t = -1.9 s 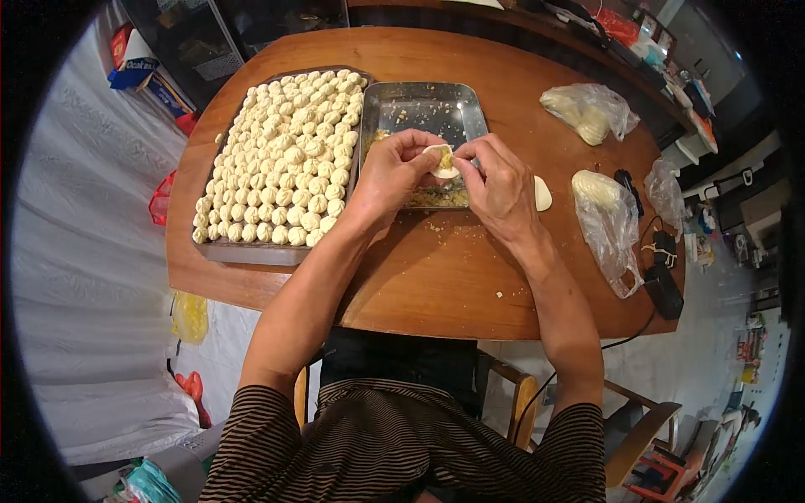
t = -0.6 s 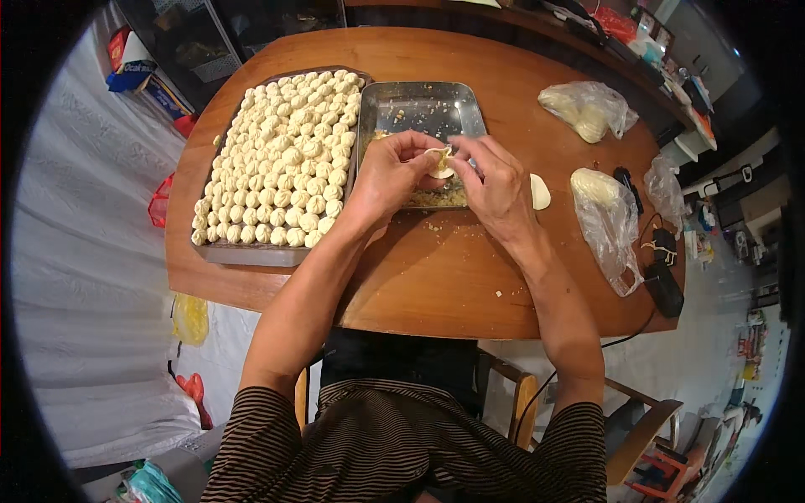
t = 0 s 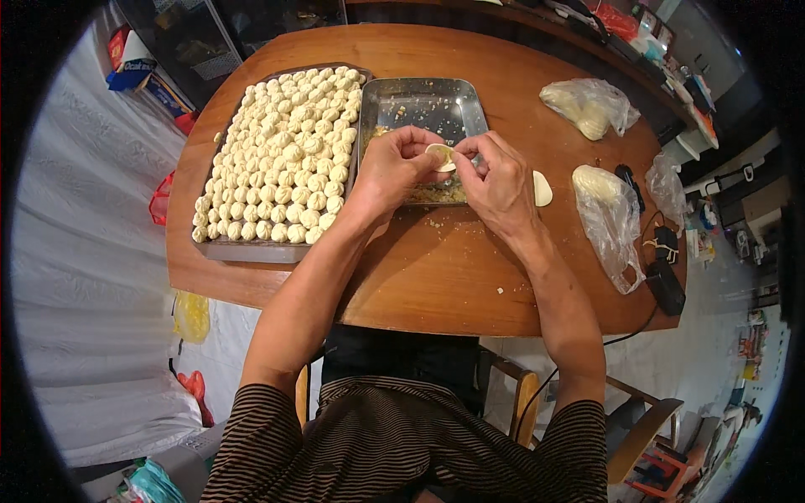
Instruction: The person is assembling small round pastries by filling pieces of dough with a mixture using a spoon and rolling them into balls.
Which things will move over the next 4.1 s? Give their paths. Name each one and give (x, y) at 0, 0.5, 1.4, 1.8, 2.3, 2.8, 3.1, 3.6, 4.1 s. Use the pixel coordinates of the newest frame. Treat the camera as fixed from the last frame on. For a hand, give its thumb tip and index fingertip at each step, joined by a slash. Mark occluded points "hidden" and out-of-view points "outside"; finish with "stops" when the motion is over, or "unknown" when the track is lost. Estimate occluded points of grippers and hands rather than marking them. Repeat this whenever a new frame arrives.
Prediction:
round dough wrapper pastry with filling: (440, 157) (456, 141) (453, 146) (447, 148) (447, 146) stops
left hand: (443, 151)/(443, 146) (436, 132)/(444, 131) (456, 167)/(455, 137) (452, 166)/(452, 139) (453, 160)/(445, 132) (453, 155)/(452, 134) stops

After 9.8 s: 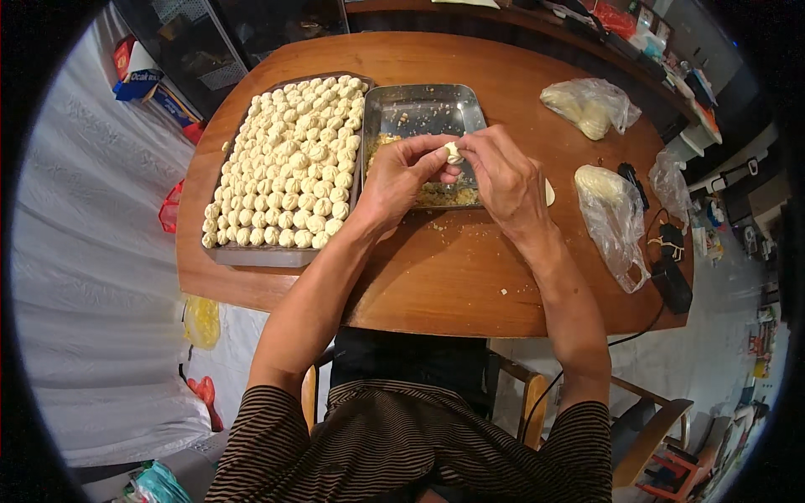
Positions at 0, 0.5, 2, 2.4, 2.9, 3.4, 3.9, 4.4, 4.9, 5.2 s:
round dough wrapper pastry with filling: (453, 153) (452, 154) (453, 157) (451, 151) (447, 148) (447, 147) (444, 141) (439, 139) stops
left hand: (446, 151)/(458, 144) (452, 159)/(459, 145) (451, 167)/(460, 144) (447, 160)/(454, 138) (449, 159)/(451, 135) (448, 157)/(451, 134) (448, 149)/(448, 127) stops

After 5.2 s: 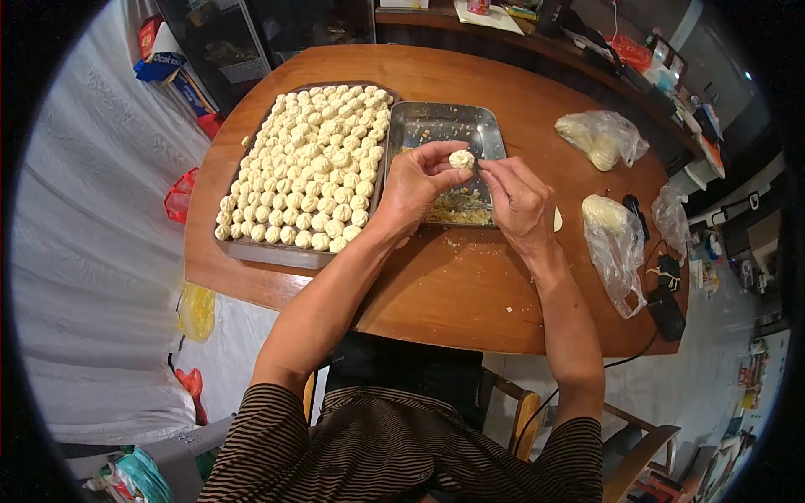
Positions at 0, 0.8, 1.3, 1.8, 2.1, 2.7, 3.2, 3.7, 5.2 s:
round dough wrapper pastry with filling: (462, 160) (221, 161) (231, 186) (235, 188) stops
left hand: (470, 172)/(468, 149) (233, 162)/(232, 151) (237, 184)/(234, 182) (223, 184)/(226, 186) (226, 186)/(227, 183) (233, 190)/(237, 168) (501, 227)/(527, 209) (471, 219)/(491, 201) (497, 257)/(513, 241)
right hand: (489, 173)/(487, 161) (490, 174)/(484, 163) (489, 174)/(484, 164) (488, 175)/(483, 165) (484, 176)/(478, 166) (485, 176)/(478, 167) (556, 168)/(554, 160) (559, 163)/(560, 151) (570, 172)/(571, 170)

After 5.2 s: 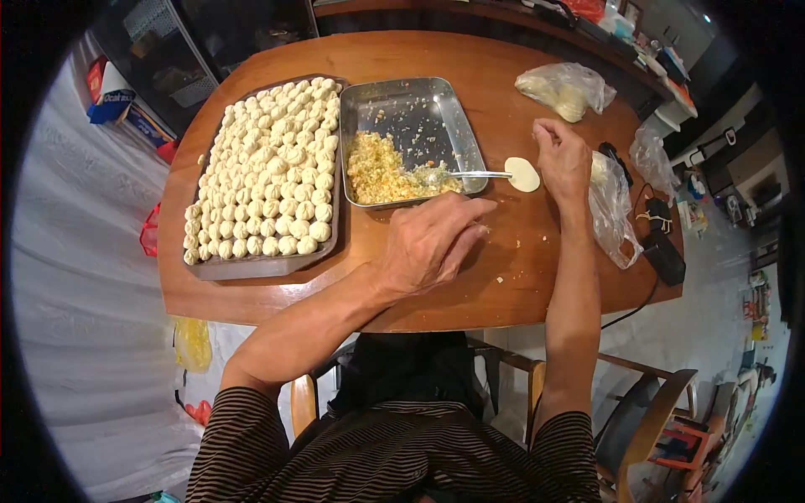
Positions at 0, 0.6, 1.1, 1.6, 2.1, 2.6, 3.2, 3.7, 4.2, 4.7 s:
left hand: (476, 226)/(490, 205) (498, 251)/(513, 222) (498, 250)/(513, 224) (481, 223)/(489, 202) (486, 236)/(494, 213) stops
right hand: (538, 126)/(540, 125) (516, 168)/(525, 162) (514, 172)/(523, 163) (516, 173)/(524, 166) (518, 173)/(525, 166) (518, 174)/(525, 167) (516, 173)/(524, 170) (533, 161)/(541, 157) (528, 165)/(535, 168) (532, 165)/(538, 167)

